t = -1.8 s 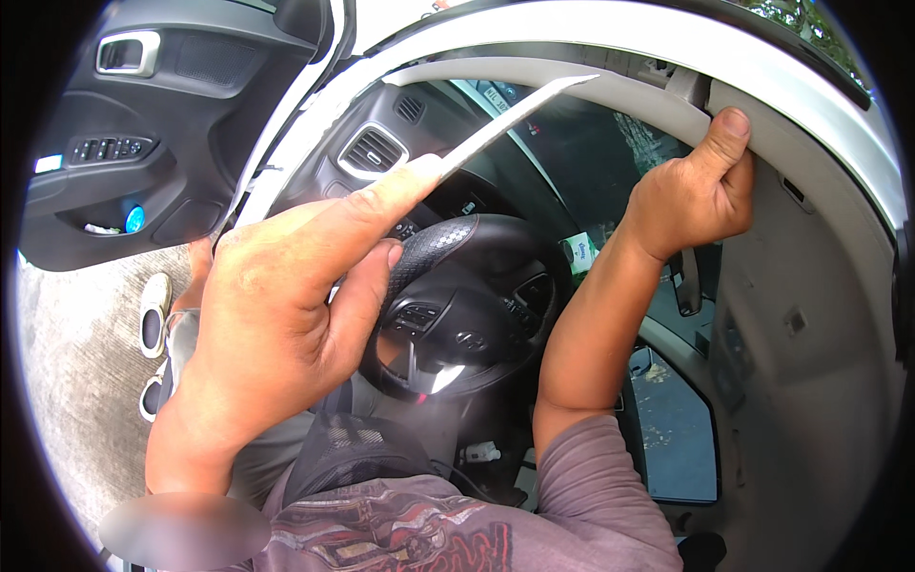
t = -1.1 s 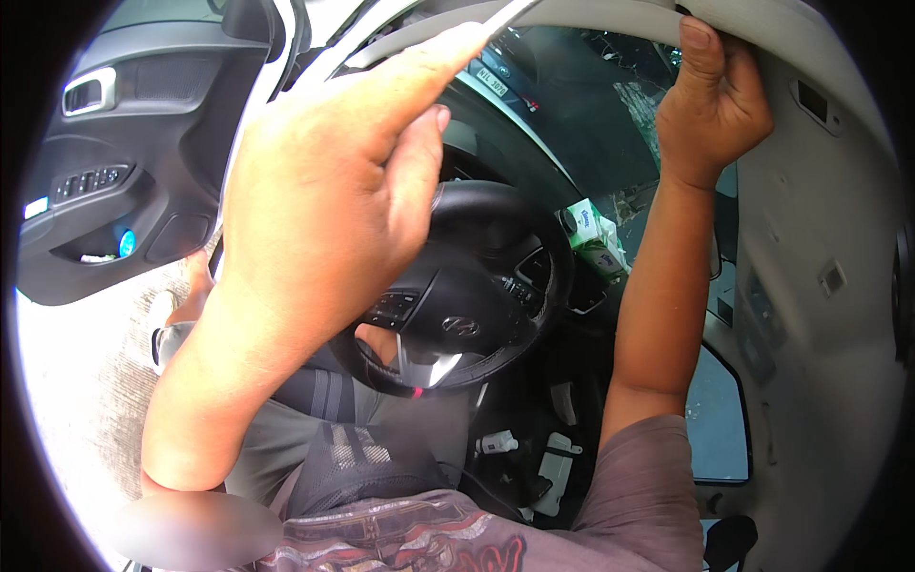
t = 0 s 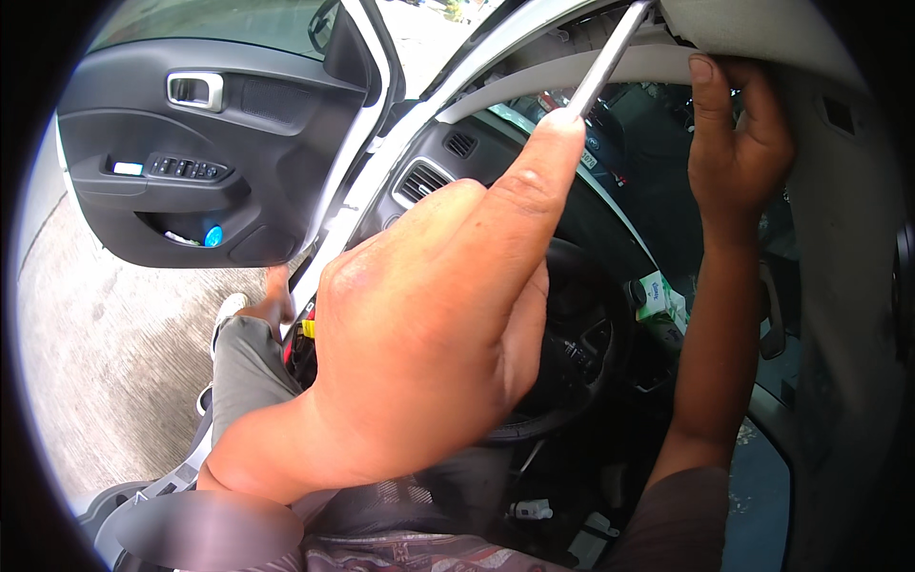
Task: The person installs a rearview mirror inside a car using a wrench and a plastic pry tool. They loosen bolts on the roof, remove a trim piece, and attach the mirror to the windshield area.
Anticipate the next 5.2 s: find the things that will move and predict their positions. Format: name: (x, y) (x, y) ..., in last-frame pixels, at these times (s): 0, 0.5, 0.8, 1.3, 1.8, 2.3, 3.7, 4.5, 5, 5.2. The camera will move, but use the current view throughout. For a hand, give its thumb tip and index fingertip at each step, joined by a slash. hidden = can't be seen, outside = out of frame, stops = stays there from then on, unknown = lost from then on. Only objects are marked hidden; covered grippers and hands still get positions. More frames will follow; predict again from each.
silver metal pry tool: (598, 77) (554, 103) (506, 117) (532, 344) (626, 427) (598, 415) (788, 171) (805, 179) (761, 140) (749, 133)
long grey pillar trim panel: (579, 69) (568, 72) (549, 68) (553, 62) (530, 71) (541, 67) (546, 77) (562, 80) (626, 68) (639, 63)
left hand: (488, 234)/(545, 145) (472, 237)/(509, 157) (432, 254)/(460, 176) (487, 380)/(505, 333) (687, 38)/(685, 25) (715, 84)/(732, 90) (640, 120)/(643, 64) (636, 124)/(631, 68) (658, 115)/(612, 2) (668, 125)/(621, 29)
right hand: (692, 69)/(695, 62) (660, 53)/(692, 46) (660, 71)/(712, 59) (682, 256)/(614, 230) (744, 346)/(705, 341) (703, 335)/(662, 334) (731, 134)/(737, 100) (753, 136)/(749, 109) (720, 100)/(717, 62) (719, 93)/(706, 61)

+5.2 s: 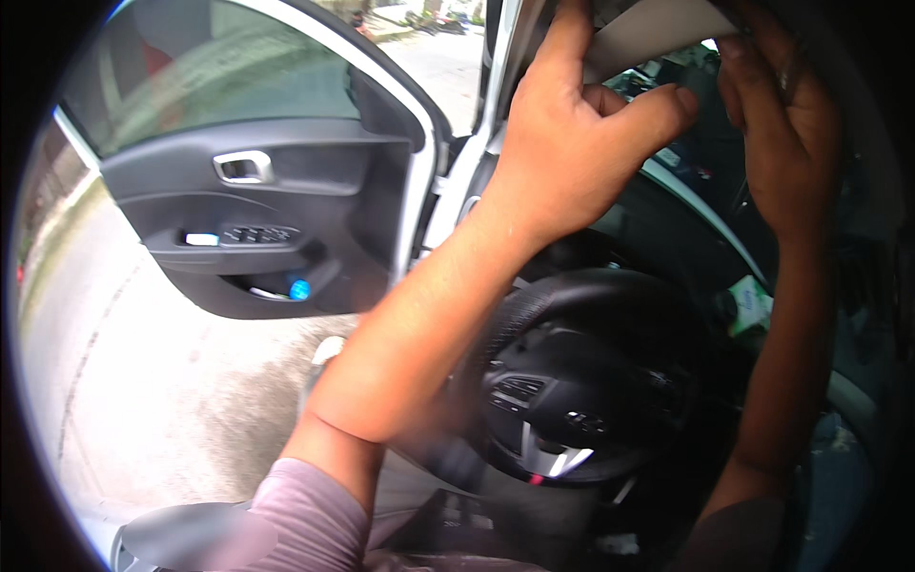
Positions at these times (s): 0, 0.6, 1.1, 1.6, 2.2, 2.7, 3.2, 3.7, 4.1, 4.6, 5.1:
silver metal pry tool: (788, 83) hidden hidden hidden hidden hidden hidden (610, 31) (638, 46) (573, 196) (412, 197)
long grey pillar trim panel: (636, 36) (623, 40) (617, 41) (623, 40) (626, 42) (629, 36) (607, 42) (546, 34) (635, 4) (594, 46) (594, 60)
left hand: (689, 105)/(602, 4) (663, 123)/outside (654, 110)/outside (660, 101)/outside (684, 106)/outside (700, 111)/outside (645, 111)/outside (594, 103)/(558, 13) (585, 105)/(527, 12) (554, 137)/(505, 11) (423, 120)/(455, 132)
right hand: (732, 39)/(700, 2) (720, 46)/outside (720, 44)/outside (739, 48)/outside (717, 39)/outside (705, 40)/outside (696, 65)/(684, 11) (610, 75)/(619, 7) (638, 94)/outside (586, 238)/(602, 179) (390, 215)/(401, 202)

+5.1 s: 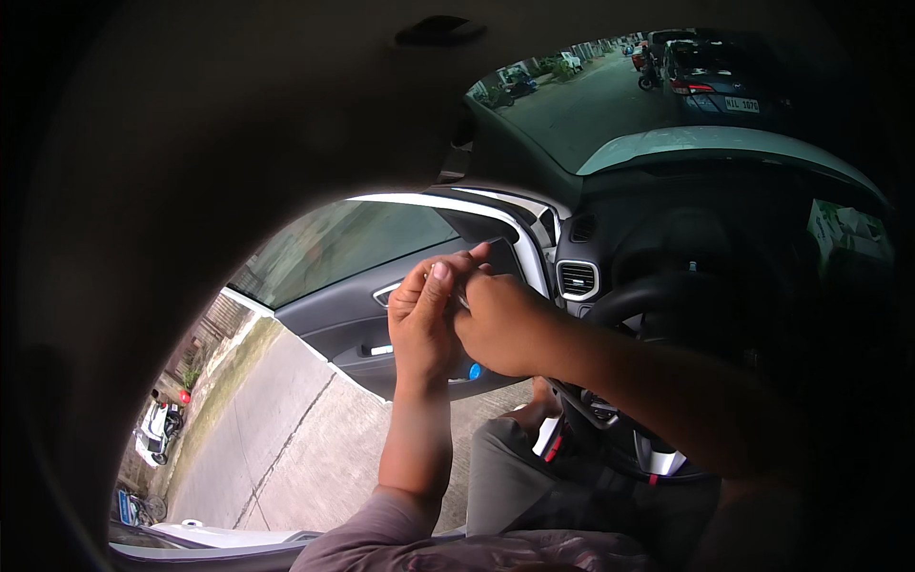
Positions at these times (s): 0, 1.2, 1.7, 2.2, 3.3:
silver metal pry tool: (463, 297) (485, 250) (487, 252) (491, 250) (490, 234)
left hand: (441, 265)/(463, 260) (483, 234)/(444, 180) (485, 232)/(449, 176) stops
right hand: (459, 309)/(471, 297) (505, 291)/(480, 253) (508, 291)/(480, 261) (505, 277)/(475, 254) (509, 258)/(487, 259)

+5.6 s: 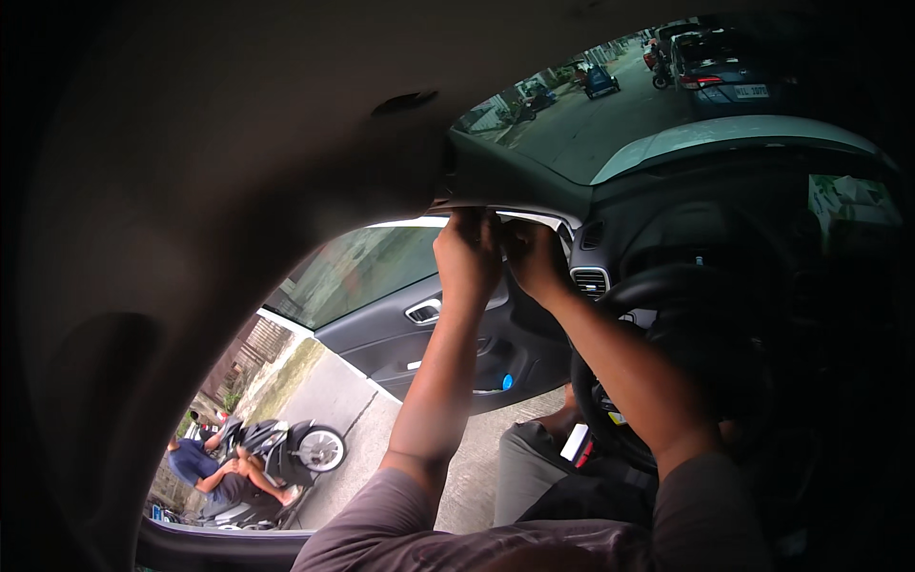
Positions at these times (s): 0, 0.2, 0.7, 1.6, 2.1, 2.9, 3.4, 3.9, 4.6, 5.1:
left hand: (487, 211)/(481, 200) (491, 222)/(472, 201) (457, 224)/(427, 180) (464, 230)/(428, 180) (470, 226)/(440, 180) (467, 220)/(446, 185) (457, 222)/(447, 191) (459, 226)/(447, 185) (460, 219)/(448, 184) (466, 217)/(448, 185)
right hand: (494, 227)/(496, 238) (498, 230)/(494, 242) (496, 249)/(504, 264) (507, 263)/(506, 259) (504, 261)/(506, 261) (506, 262)/(506, 253) (505, 262)/(506, 258) (506, 260)/(507, 260) (503, 256)/(502, 259) (506, 254)/(502, 253)

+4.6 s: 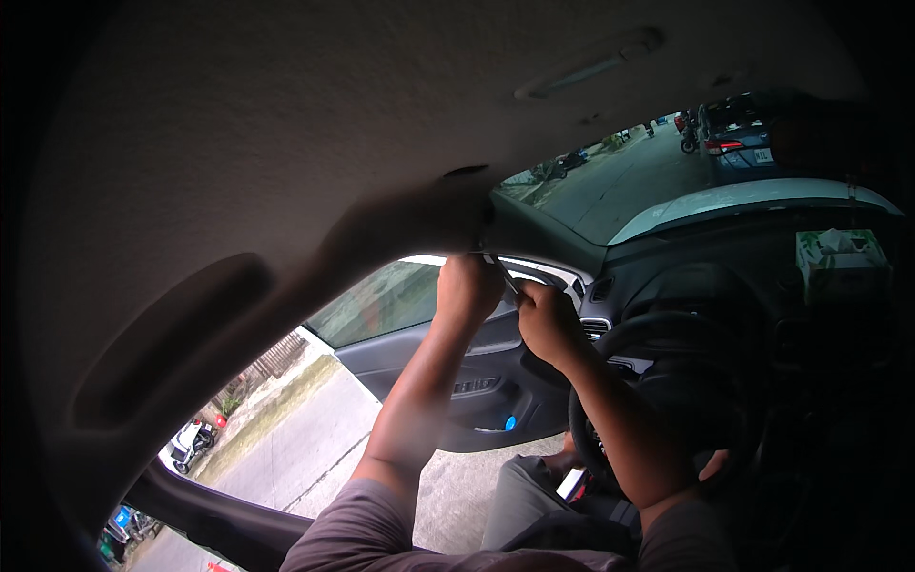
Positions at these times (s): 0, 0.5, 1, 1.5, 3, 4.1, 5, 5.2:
silver metal pry tool: (512, 283) (512, 284) (509, 283) (508, 276) (508, 261) hidden hidden (537, 252)
long grey pillar trim panel: (540, 236) (541, 236) (541, 235) (541, 236) (539, 234) (539, 232) (540, 235) (559, 234)
left hand: (488, 263)/(481, 234) (493, 262)/(481, 234) (492, 264)/(481, 243) (492, 257)/(485, 242) (497, 248)/(491, 241) (496, 245)/(489, 238) (503, 261)/(499, 254) (543, 271)/(527, 224)
right hand: (519, 297)/(518, 300) (521, 296)/(518, 295) (517, 295)/(514, 287) (511, 279)/(507, 281) (510, 265)/(513, 267) (506, 257)/(514, 276) (508, 258)/(512, 275) (522, 268)/(525, 278)

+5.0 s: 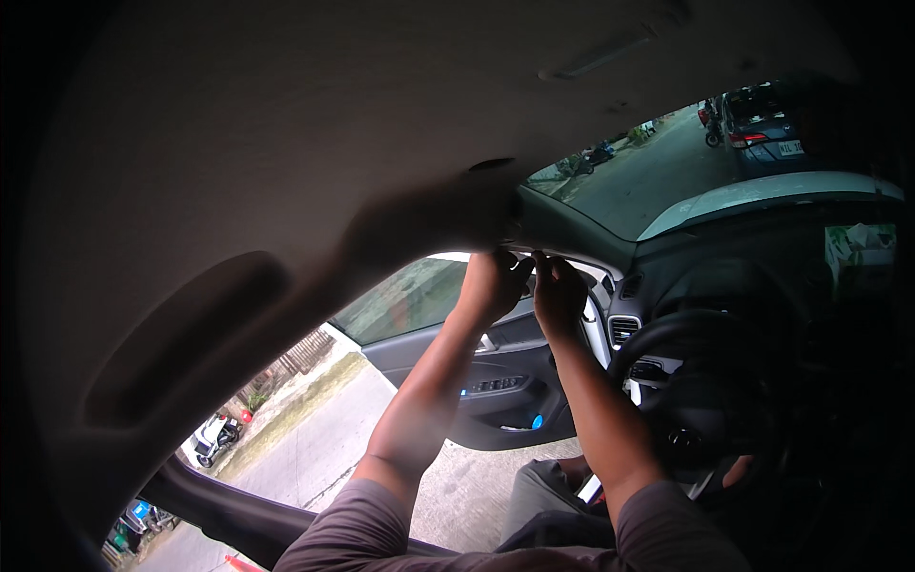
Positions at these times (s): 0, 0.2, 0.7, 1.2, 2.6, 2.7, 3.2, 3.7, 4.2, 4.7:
silver metal pry tool: hidden (566, 246) (541, 332) (595, 407) (559, 431) (559, 435) (563, 433) (566, 432) stops
long grey pillar trim panel: (569, 229) (588, 227) (571, 234) hidden (592, 239) (604, 247) (597, 236) (607, 228) (613, 209) (625, 218)
left hand: (531, 255)/(527, 248) (573, 265)/(555, 217) (555, 265)/(532, 235) (552, 303)/(515, 258) (552, 404)/(561, 406) (554, 409)/(562, 414) (558, 410)/(565, 412) (563, 410)/(570, 413) stops
right hand: (537, 252)/(541, 269) (551, 263)/(554, 273) (538, 329)/(539, 356) (585, 411)/(581, 423) (574, 233)/(582, 202) (587, 219)/(590, 197) (574, 217)/(596, 190) (598, 221)/(622, 193) (584, 167)/(618, 141) (626, 184)/(653, 163)

